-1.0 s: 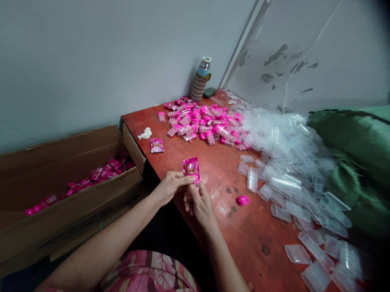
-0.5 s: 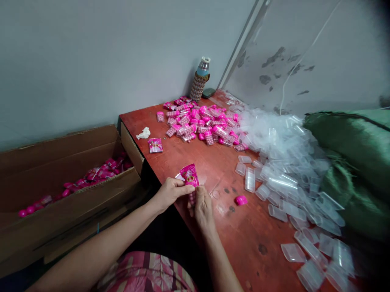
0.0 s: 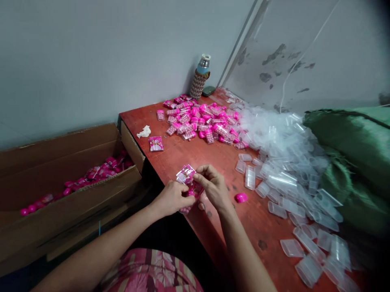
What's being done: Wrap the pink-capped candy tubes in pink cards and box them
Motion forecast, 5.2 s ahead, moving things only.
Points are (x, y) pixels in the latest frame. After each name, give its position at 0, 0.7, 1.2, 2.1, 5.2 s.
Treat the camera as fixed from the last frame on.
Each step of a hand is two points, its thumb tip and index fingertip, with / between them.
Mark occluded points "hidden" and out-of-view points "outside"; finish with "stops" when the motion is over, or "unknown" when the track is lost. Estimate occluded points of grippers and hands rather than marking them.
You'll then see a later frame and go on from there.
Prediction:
pink printed card sleeve: (195, 185) (187, 166) (179, 169) hidden hidden
pink-capped candy tube: (188, 201) (188, 184) (181, 180) hidden hidden
left hand: (194, 197)/(188, 205) (189, 173)/(191, 179) (182, 178)/(183, 182) (187, 174)/(190, 170) unknown
right hand: (195, 174)/(197, 174) (191, 193)/(189, 192) (188, 185)/(194, 183) (201, 177)/(201, 183) (191, 201)/(188, 191)

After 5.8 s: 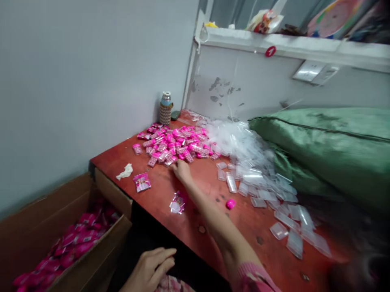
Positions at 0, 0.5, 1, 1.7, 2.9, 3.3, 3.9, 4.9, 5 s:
pink printed card sleeve: (177, 203) (177, 203) (177, 203) (182, 197) (163, 190) (167, 185) (167, 182) (173, 184) (172, 183)
pink-capped candy tube: hidden hidden hidden hidden (186, 185) (181, 193) (178, 196) stops
left hand: (170, 262)/(180, 253) (162, 243)/(171, 229) (180, 204)/(181, 197) (176, 198)/(180, 196) (159, 185)/(159, 186) (166, 183)/(168, 187) (173, 185)/(172, 189) (179, 190)/(181, 199) (177, 188)/(178, 197)
right hand: (172, 164)/(173, 165) (188, 169)/(188, 168) (306, 236)/(311, 227) (186, 193)/(189, 185) (186, 187)/(190, 192) (180, 198)/(179, 199) (178, 200)/(175, 203) stops

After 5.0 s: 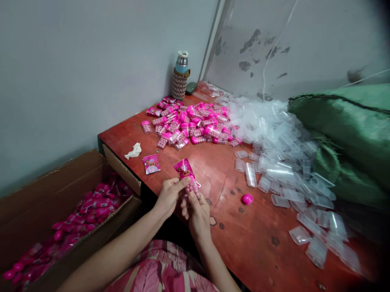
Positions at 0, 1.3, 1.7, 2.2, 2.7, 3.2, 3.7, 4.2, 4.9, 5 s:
pink printed card sleeve: (184, 170) (184, 178) (181, 178) (105, 174) hidden hidden hidden hidden hidden hidden
pink-capped candy tube: (191, 187) (189, 194) (183, 191) (105, 176) hidden hidden hidden hidden hidden hidden
pink printed card sleeve: hidden hidden hidden (189, 189) (189, 189) (197, 179) (187, 176) (173, 173) (176, 171) (177, 172)
left hand: (190, 179)/(191, 188) (192, 187)/(192, 195) (185, 187)/(183, 196) (92, 181)/(124, 179) (190, 185)/(192, 175) (190, 184)/(194, 175) (187, 176)/(188, 181) (173, 172)/(172, 175) (176, 168)/(176, 170) (178, 170)/(178, 171)
right hand: (190, 192)/(186, 194) (186, 197)/(183, 201) (187, 199)/(179, 200) (175, 207)/(173, 207) (194, 209)/(189, 198) (201, 181)/(204, 173) (196, 178)/(197, 174) (211, 132)/(210, 130) (190, 189)/(186, 192) (190, 188)/(187, 191)

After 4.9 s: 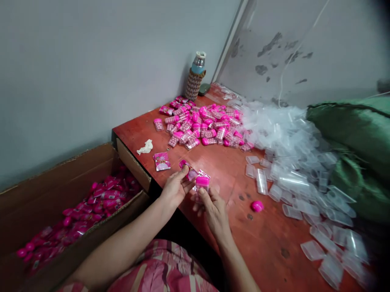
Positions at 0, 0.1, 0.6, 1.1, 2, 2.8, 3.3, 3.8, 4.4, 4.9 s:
pink printed card sleeve: (188, 170) (189, 171) (199, 171) (203, 173) hidden hidden hidden hidden hidden hidden
pink printed card sleeve: hidden hidden hidden hidden (202, 181) (208, 174) (206, 185) (196, 177) (192, 176) (189, 171)
pink-capped candy tube: hidden hidden hidden hidden hidden hidden hidden hidden (233, 174) (204, 190)
left hand: (188, 167)/(187, 169) (190, 169)/(189, 170) (201, 176)/(200, 183) (206, 184)/(205, 193) (184, 181)/(183, 171) (206, 188)/(209, 179) (207, 181)/(205, 186) (194, 173)/(193, 174) (192, 171)/(190, 172) (188, 167)/(188, 168)
right hand: (202, 189)/(197, 192) (202, 189)/(197, 190) (201, 191)/(196, 192) (203, 189)/(198, 193) (217, 189)/(214, 193) (218, 180)/(221, 175) (226, 165)/(225, 168) unknown

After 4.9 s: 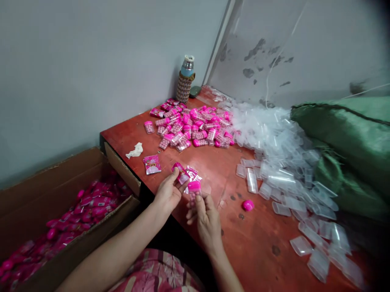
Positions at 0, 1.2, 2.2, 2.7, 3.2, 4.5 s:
pink printed card sleeve: (180, 174) (186, 172) (191, 173) (183, 175) (183, 182) hidden
pink-capped candy tube: (194, 192) (193, 188) (193, 190) (187, 191) (184, 194) hidden
left hand: (179, 169)/(178, 170) (192, 176)/(190, 179) (196, 183)/(194, 190) (189, 184)/(189, 187) (190, 195)/(190, 200) (195, 183)/(194, 171)
right hand: (198, 196)/(194, 199) (195, 192)/(191, 190) (195, 192)/(192, 190) (192, 198)/(193, 193) (189, 196)/(194, 195) (201, 175)/(204, 169)

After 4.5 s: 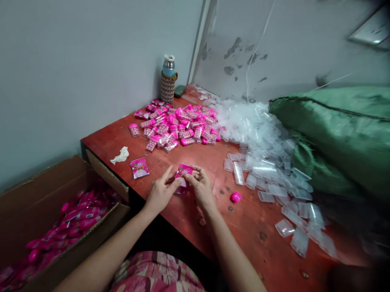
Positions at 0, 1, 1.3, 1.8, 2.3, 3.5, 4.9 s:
pink printed card sleeve: (185, 173) (164, 169) (167, 169) (175, 169) (179, 169) hidden hidden
pink-capped candy tube: hidden (209, 144) (185, 186) (182, 188) (183, 187) hidden hidden
left hand: (181, 182)/(180, 170) (163, 171)/(164, 172) (167, 170)/(168, 172) (176, 175)/(177, 181) (180, 179)/(181, 186) (162, 182)/(163, 171) (176, 179)/(174, 185)
right hand: (187, 174)/(190, 168) (207, 146)/(207, 149) (189, 189)/(182, 196) (184, 192)/(179, 197) (183, 191)/(179, 193) (195, 187)/(192, 191) (206, 140)/(202, 138)

